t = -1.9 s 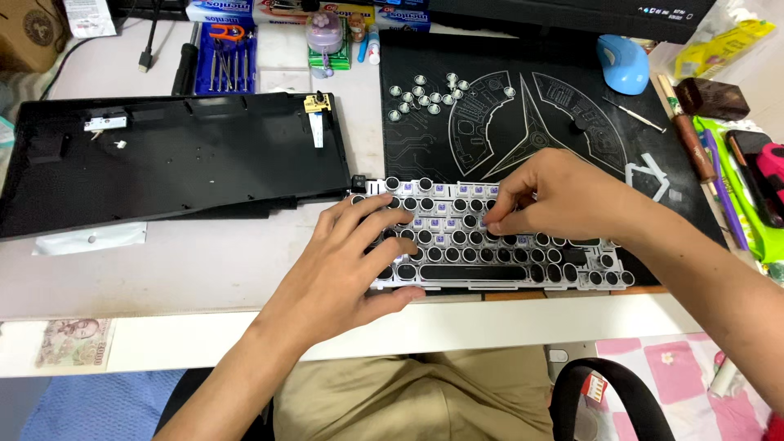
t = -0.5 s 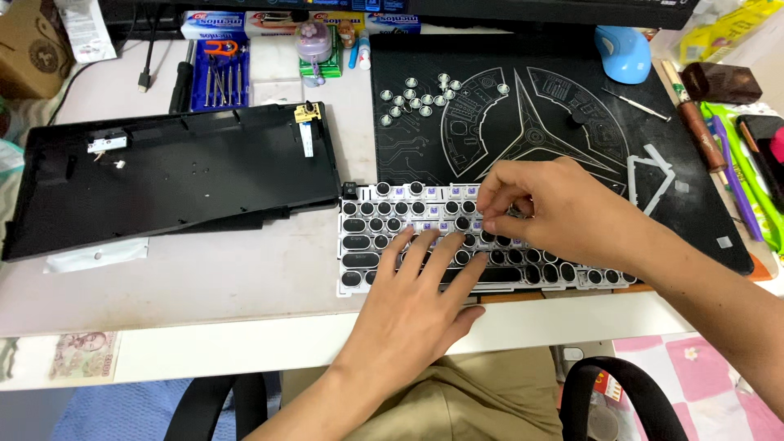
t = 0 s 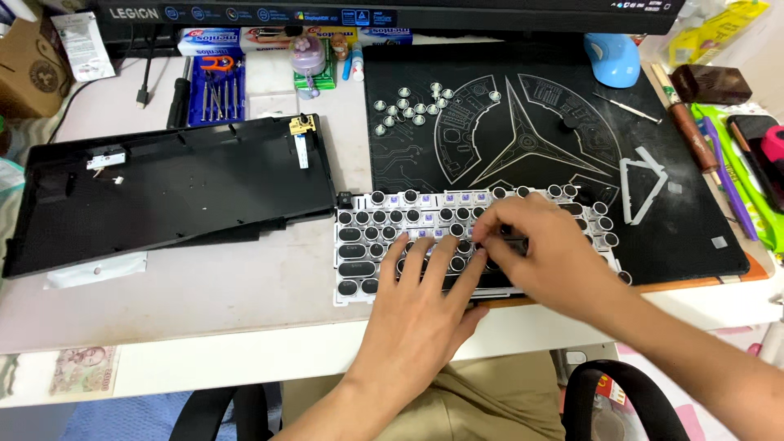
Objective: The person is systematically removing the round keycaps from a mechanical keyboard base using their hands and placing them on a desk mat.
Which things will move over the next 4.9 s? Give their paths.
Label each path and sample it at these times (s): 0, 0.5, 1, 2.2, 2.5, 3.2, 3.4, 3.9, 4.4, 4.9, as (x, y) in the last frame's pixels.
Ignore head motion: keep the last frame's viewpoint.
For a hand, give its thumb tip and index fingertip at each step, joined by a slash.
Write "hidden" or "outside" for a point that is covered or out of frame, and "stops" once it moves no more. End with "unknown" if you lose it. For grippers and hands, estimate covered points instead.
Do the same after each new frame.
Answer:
round black keycap with silver rim: (479, 244) (485, 245) (483, 244) (498, 243) hidden hidden hidden hidden hidden hidden
round black keycap with silver rim: (441, 103) (441, 103) (441, 103) (441, 103) (440, 103) (433, 125) (429, 127) (443, 158) (484, 176) (493, 225)
left hand: (483, 306)/(478, 250) (487, 306)/(476, 247) (483, 301)/(483, 251) (515, 305)/(484, 251) (509, 297)/(480, 250) (496, 302)/(484, 245) stops
right hand: (489, 240)/(478, 243) (493, 246)/(485, 238) (489, 240)/(487, 230) (502, 120)/(496, 107) (443, 119)/(429, 99) (435, 134)/(426, 123) (441, 130)/(420, 114) (461, 168)/(431, 154) (492, 179)/(475, 171) (495, 227)/(494, 228)

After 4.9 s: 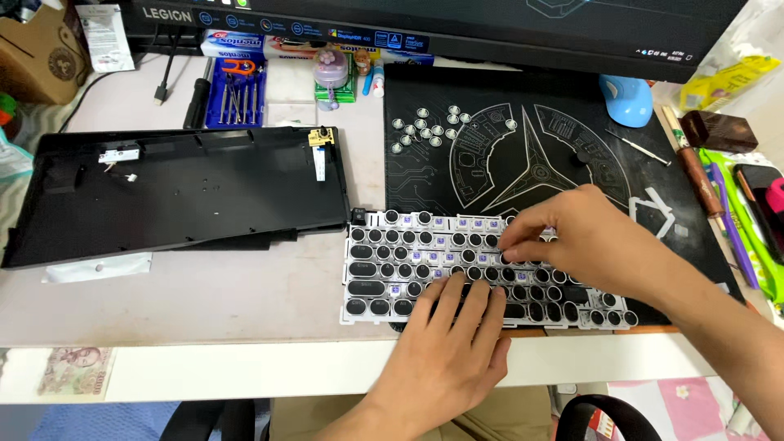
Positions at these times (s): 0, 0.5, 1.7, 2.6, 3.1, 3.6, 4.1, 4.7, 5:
round black keycap with silver rim: (505, 256) (502, 259) (495, 259) (537, 257) (537, 257) (537, 257) hidden hidden hidden
round black keycap with silver rim: hidden hidden hidden hidden (413, 139) (465, 159) (484, 252) (464, 248) (443, 263)
left hand: (507, 335)/(498, 291) (507, 335)/(499, 291) (504, 333)/(496, 288) (515, 326)/(504, 282) (502, 322)/(495, 281) (493, 323)/(495, 292) (456, 287)/(458, 246) (427, 271)/(429, 245) (442, 288)/(449, 262)
right hand: (504, 256)/(502, 256) (506, 252)/(495, 253) (504, 260)/(501, 255) (472, 195)/(467, 196) (417, 151)/(409, 131) (460, 173)/(460, 153) (495, 257)/(473, 232) (478, 255)/(466, 242) (452, 267)/(443, 256)

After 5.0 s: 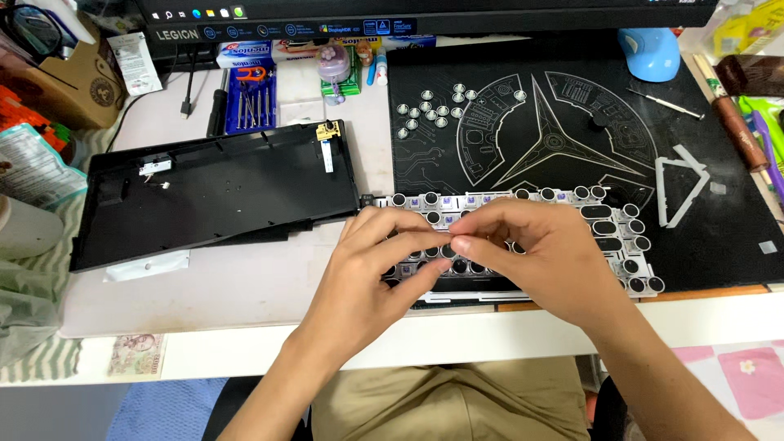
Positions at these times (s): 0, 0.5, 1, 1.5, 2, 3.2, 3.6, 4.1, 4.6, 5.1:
round black keycap with silver rim: (402, 132) (402, 132) (402, 132) (402, 132) (411, 146) (575, 218) (563, 226) stops
left hand: (447, 265)/(452, 239) (442, 266)/(440, 235) (451, 300)/(446, 253) (463, 296)/(436, 267) (461, 306)/(441, 263) (465, 303)/(452, 252) (465, 304)/(450, 253) (465, 306)/(451, 249) (465, 302)/(450, 249) (500, 316)/(479, 255)
right hand: (459, 244)/(449, 235) (457, 236)/(451, 227) (454, 243)/(447, 253) (419, 160)/(408, 148) (421, 146)/(407, 138) (581, 221)/(571, 212) (572, 227)/(560, 225) (573, 226)/(564, 221) (571, 225)/(576, 223) (566, 228)/(593, 239)

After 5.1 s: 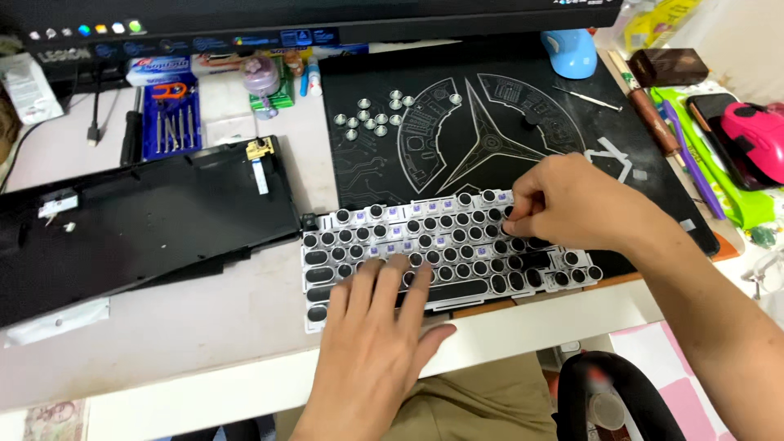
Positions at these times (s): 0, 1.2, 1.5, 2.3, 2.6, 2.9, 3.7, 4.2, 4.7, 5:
round black keycap with silver rim: (454, 99) (454, 99) (445, 121) (423, 209) (498, 161) (510, 190) (506, 194) (504, 193) (504, 193) hidden
round black keycap with silver rim: (408, 100) (408, 100) (408, 100) (408, 100) (408, 100) (408, 100) (408, 100) (408, 100) (416, 125) (423, 146)
left hand: (452, 327)/(424, 268) (457, 311)/(431, 259) (451, 309)/(432, 263) (400, 324)/(385, 278) stops
right hand: (507, 229)/(532, 237) (467, 108)/(457, 86) (445, 126)/(439, 118) (438, 215)/(408, 202) (504, 165)/(494, 156) (513, 191)/(507, 194) (505, 193)/(505, 197) (444, 133)/(432, 115) (420, 123)/(406, 131) (432, 140)/(412, 144)

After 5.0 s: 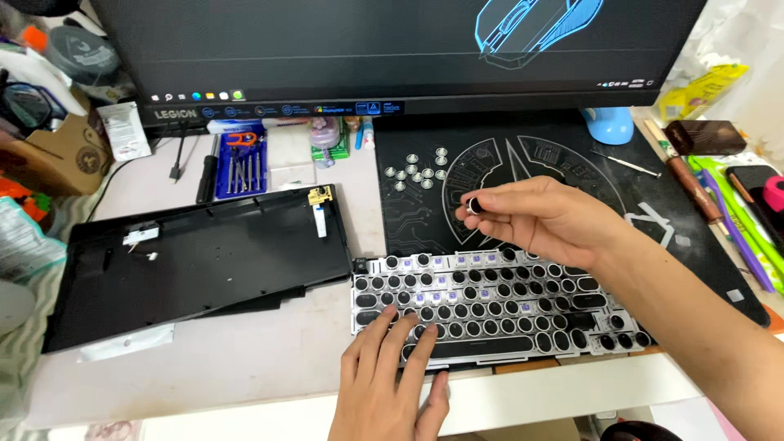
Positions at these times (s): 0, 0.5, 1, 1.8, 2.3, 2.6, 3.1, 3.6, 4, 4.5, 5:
round black keycap with silver rim: (474, 206) (459, 235) (480, 252) (465, 257) (465, 258) (479, 257) stops
round black keycap with silver rim: (440, 174) (440, 174) (440, 174) (440, 174) (440, 174) (440, 174) (440, 174) (440, 174) (455, 193) (458, 228) (466, 226)
right hand: (483, 201)/(463, 202) (472, 230)/(455, 228) (478, 248)/(476, 252) (460, 256)/(462, 262) (462, 255)/(464, 260) (477, 253)/(476, 258) (479, 253)/(481, 258) (460, 195)/(454, 184) (454, 199)/(457, 194) (467, 220)/(447, 222) (472, 218)/(452, 222)

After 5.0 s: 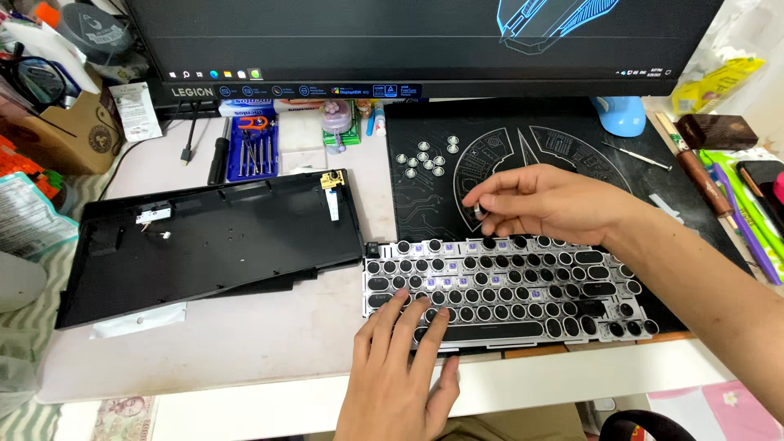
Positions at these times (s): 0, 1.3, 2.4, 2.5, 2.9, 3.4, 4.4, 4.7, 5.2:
round black keycap with silver rim: (479, 211) (474, 235) (463, 278) stops
round black keycap with silver rim: (452, 148) (452, 148) (452, 148) (452, 148) (452, 148) (452, 148) (452, 148) (452, 148) (477, 160)
right hand: (485, 204)/(464, 207) (480, 237)/(463, 236) (465, 276)/(461, 283) (466, 276)/(463, 283) (464, 277)/(460, 287) (464, 274)/(462, 285) (462, 277)/(477, 280) (470, 189)/(466, 179) (474, 169)/(476, 166)

